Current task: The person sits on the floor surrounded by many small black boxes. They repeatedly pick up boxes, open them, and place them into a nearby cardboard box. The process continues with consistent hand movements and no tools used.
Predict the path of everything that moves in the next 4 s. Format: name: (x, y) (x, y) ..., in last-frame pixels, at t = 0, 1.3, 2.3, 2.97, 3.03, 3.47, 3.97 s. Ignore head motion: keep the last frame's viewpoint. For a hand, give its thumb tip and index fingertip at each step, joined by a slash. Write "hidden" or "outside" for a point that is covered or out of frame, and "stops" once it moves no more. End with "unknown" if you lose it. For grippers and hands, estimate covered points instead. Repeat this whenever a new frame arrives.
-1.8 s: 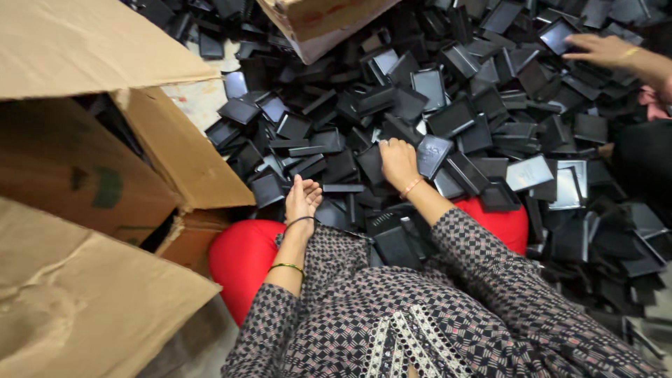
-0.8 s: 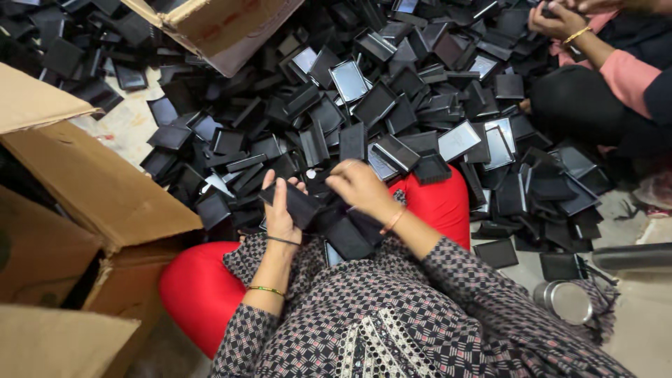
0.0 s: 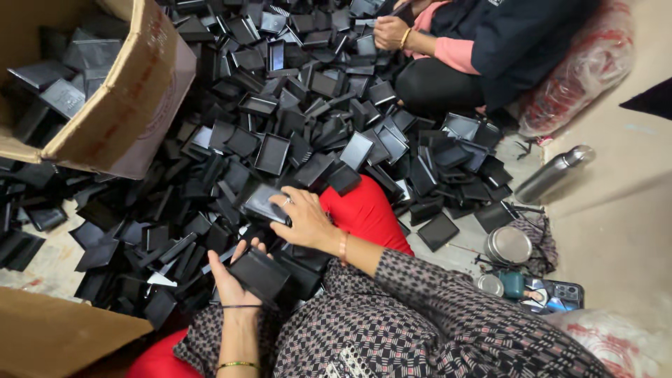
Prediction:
black plastic case base: (260, 276) (243, 280) (242, 288) (255, 288) (255, 288) (246, 286) hidden
black plastic case lid: (265, 203) (245, 275) (243, 282) (254, 283) (254, 284) (246, 280) hidden
left hand: (209, 254)/(245, 244) (203, 274)/(222, 264) (198, 283)/(224, 291) (213, 280)/(230, 295) (214, 278)/(230, 295) (208, 283)/(216, 282) (192, 307)/(224, 291)
right hand: (278, 227)/(276, 199) (264, 291)/(263, 269) (268, 304)/(261, 284) (263, 285)/(266, 277) (262, 285)/(262, 277) (255, 289)/(248, 267) (170, 158)/(168, 137)

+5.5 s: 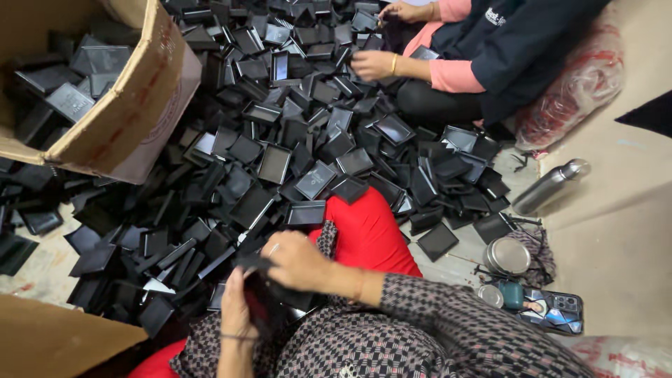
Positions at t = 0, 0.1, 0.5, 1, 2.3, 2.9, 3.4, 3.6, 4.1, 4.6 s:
black plastic case: (258, 286) (248, 278) (243, 292) (244, 283) (235, 258) (234, 263) (227, 267) (232, 246) (233, 246) (242, 253)
left hand: (231, 274)/(243, 267) (223, 270)/(235, 261) (185, 287)/(213, 264) (224, 266)/(215, 257) (203, 255)/(210, 244) (230, 257)/(213, 247) (216, 260)/(198, 246) (235, 255)/(236, 250) (237, 258)/(242, 256) (243, 256)/(241, 267)
right hand: (272, 271)/(271, 254) (254, 299)/(251, 271) (259, 311)/(248, 273) (252, 304)/(238, 270) (236, 277)/(228, 251) (241, 287)/(234, 257) (258, 259)/(249, 261) (259, 245)/(252, 241) (256, 246)/(248, 230) (264, 247)/(261, 247)

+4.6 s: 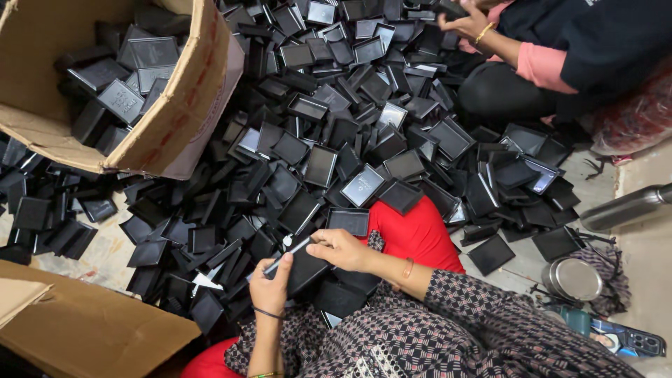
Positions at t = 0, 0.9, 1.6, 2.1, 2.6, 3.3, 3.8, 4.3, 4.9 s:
black plastic case: (288, 256) (274, 253) hidden hidden (122, 58) stops
black plastic case base: hidden hidden hidden (279, 274) (277, 296) (298, 271) (296, 280) (279, 271) (281, 266)
black plastic case lid: hidden hidden hidden hidden (284, 175) (287, 246) (290, 259) (283, 264) (282, 263)
left hand: (287, 257)/(284, 266) (273, 252)/(267, 263) (311, 254)/(302, 248) (265, 262)/(274, 248) (262, 280)/(256, 269) (283, 239)/(286, 235) (265, 254)/(281, 246) (241, 262)/(257, 243) (266, 263)/(253, 243)
right hand: (309, 250)/(304, 248) (311, 256)/(310, 245) (334, 195)/(334, 189) (298, 285)/(303, 278) (290, 194)/(290, 181) (301, 266)/(301, 257) (296, 282)/(290, 247) (294, 291)/(285, 259) (301, 260)/(293, 247)

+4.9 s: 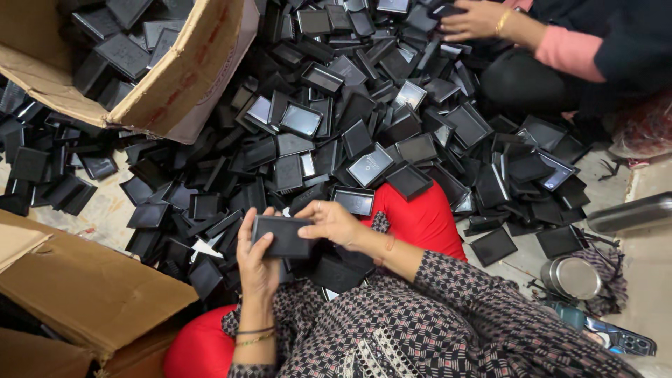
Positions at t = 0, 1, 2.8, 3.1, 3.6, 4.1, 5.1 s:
black plastic case lid: hidden hidden (287, 233) (287, 231) (294, 225) (294, 230) (296, 243)
black plastic case base: hidden hidden (297, 269) (300, 264) (301, 262) (284, 257) (297, 250)
right hand: (303, 236)/(295, 221) (356, 195)/(356, 177) (415, 98)/(394, 96) (319, 210)/(318, 196) (302, 244)/(299, 215) (306, 239)/(299, 217) (306, 257)/(307, 241)

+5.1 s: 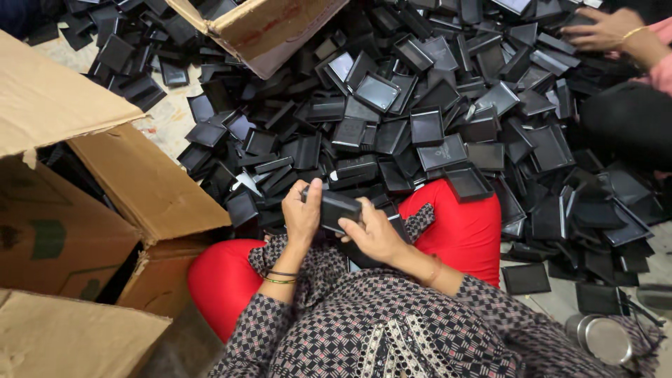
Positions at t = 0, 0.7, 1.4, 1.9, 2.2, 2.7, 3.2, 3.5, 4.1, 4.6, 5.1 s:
black plastic case base: hidden hidden (323, 211) (344, 223) (337, 205) (342, 204) hidden hidden hidden hidden hidden
black plastic case lid: hidden hidden (404, 141) (357, 181) (360, 186) (352, 199) (362, 196) (373, 215) (400, 227) (366, 207) (352, 194)
left hand: (313, 179)/(313, 195) (340, 124)/(319, 106) (319, 195)/(312, 181) (341, 181)/(343, 183) (313, 167)/(337, 167) (339, 181)/(330, 167) (337, 178)/(338, 163) (334, 187)/(336, 196) (361, 186)/(361, 195) (339, 186)/(336, 191) (334, 184)/(333, 189)
right hand: (342, 224)/(347, 209) (421, 148)/(426, 143) (385, 159)/(391, 140) (362, 200)/(373, 174) (353, 210)/(365, 176) (344, 221)/(349, 187) (367, 200)/(358, 191) (380, 216)/(370, 205) (405, 219)/(392, 209) (376, 208)/(370, 198) (368, 205)/(365, 193)

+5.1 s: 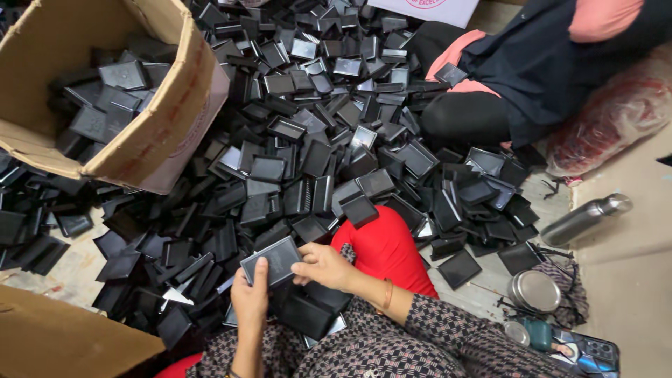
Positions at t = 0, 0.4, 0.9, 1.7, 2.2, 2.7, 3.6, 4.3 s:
black plastic case lid: (272, 262) (194, 225) (158, 188) (91, 119) stops
left hand: (261, 260)/(264, 265) (197, 240)/(189, 249) (86, 124)/(32, 106) (238, 258)/(231, 253) (239, 270)/(232, 264) (241, 267)/(235, 262) (245, 267)/(238, 261) (247, 268)/(240, 263)
right hand: (297, 266)/(293, 256) (317, 254)/(318, 232) (361, 245)/(363, 231) (366, 232)/(372, 218) (367, 221)/(376, 206) (365, 221)/(373, 208) stops

